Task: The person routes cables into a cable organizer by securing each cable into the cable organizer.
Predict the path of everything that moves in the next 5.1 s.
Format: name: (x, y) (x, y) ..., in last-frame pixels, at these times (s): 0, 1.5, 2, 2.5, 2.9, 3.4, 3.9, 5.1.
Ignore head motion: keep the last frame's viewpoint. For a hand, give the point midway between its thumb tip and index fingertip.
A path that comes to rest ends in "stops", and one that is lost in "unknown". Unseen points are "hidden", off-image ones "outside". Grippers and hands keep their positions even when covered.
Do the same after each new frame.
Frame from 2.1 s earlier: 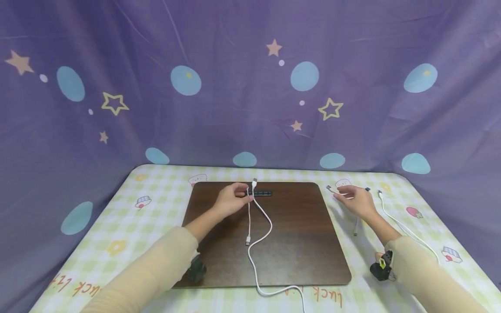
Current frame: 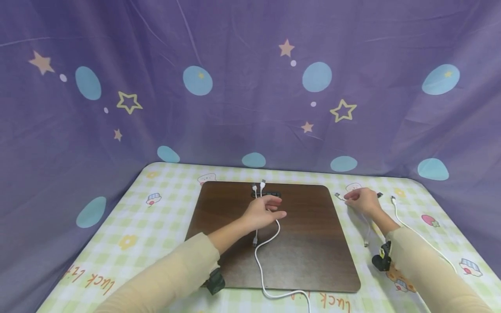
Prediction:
short white USB cable: (364, 221) (350, 211) (339, 211) (328, 211) (325, 210) (313, 209) (297, 206) (272, 215)
left hand: (278, 207) (318, 210) (322, 213) (323, 219) (319, 225) (307, 225) (290, 221) (269, 234)
right hand: (340, 201) (333, 188) (325, 187) (316, 188) (313, 188) (305, 187) (295, 182) (270, 189)

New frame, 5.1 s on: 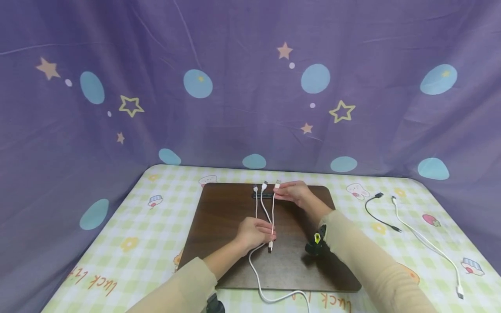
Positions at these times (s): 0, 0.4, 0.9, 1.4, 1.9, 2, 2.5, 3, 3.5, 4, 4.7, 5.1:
left hand: (270, 234) (265, 235) (267, 223) (266, 227) (265, 226) (265, 226) (265, 225) (263, 220) (269, 217) (277, 214) (288, 222) (293, 231)
right hand: (271, 189) (266, 189) (264, 183) (261, 187) (261, 188) (261, 188) (263, 184) (277, 183) (317, 182) (352, 188) (370, 193) (370, 199)

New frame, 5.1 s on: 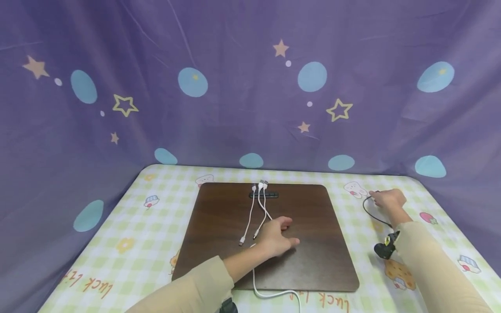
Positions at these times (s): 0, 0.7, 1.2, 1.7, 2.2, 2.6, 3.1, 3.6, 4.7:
short black USB cable: (369, 213) (363, 211) (361, 214) (359, 218) (355, 222) (354, 225) (343, 221) (338, 213) (297, 217)
left hand: (290, 231) (299, 241) (306, 238) (312, 230) (318, 224) (320, 221) (326, 218) (333, 221) (295, 231)
right hand: (367, 198) (361, 196) (348, 198) (342, 196) (340, 196) (338, 197) (334, 194) (325, 190) (291, 185)

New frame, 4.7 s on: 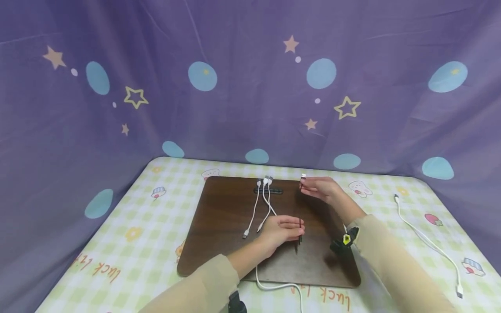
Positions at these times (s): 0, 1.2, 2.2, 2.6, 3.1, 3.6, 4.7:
short black USB cable: (301, 211) (278, 209) (274, 206) stops
long white USB cable: (428, 241) (428, 241) (428, 241) (428, 241) (428, 241) (428, 241) (401, 218)
left hand: (298, 226) (274, 224) (272, 225) (271, 222) (273, 211) (285, 208) (308, 214)
right hand: (296, 181) (275, 181) (267, 182) (272, 182) (302, 178) (341, 179) (393, 205)

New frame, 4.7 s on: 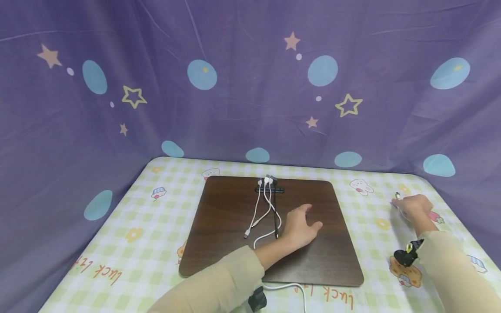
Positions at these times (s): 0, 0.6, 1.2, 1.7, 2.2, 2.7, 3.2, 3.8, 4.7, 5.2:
long white USB cable: (405, 217) (410, 222) (417, 231) (412, 232) (403, 234) (369, 232) (358, 228) (332, 220) (291, 223) (287, 223)
left hand: (311, 213) (323, 208) (336, 203) (350, 198) (357, 202) (372, 221) (364, 231) (331, 229) (289, 230) (282, 232)
right hand: (395, 204) (397, 211) (390, 205) (380, 197) (370, 193) (356, 188) (348, 179) (322, 173) (288, 179) (278, 180)

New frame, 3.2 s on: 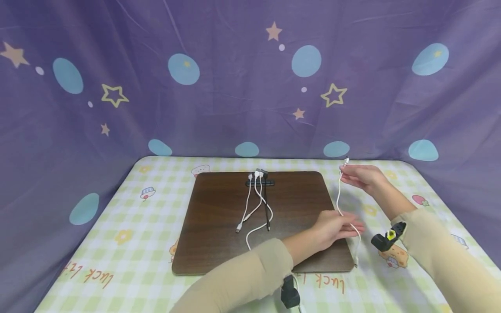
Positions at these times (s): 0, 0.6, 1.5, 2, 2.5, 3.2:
long white USB cable: (344, 217) (319, 211) (280, 216) (276, 217) (274, 216) (273, 213)
left hand: (352, 219) (320, 219) (280, 223) (273, 225) (272, 229) (272, 229)
right hand: (335, 169) (310, 165) (277, 172) (268, 173) (264, 175) (264, 175)

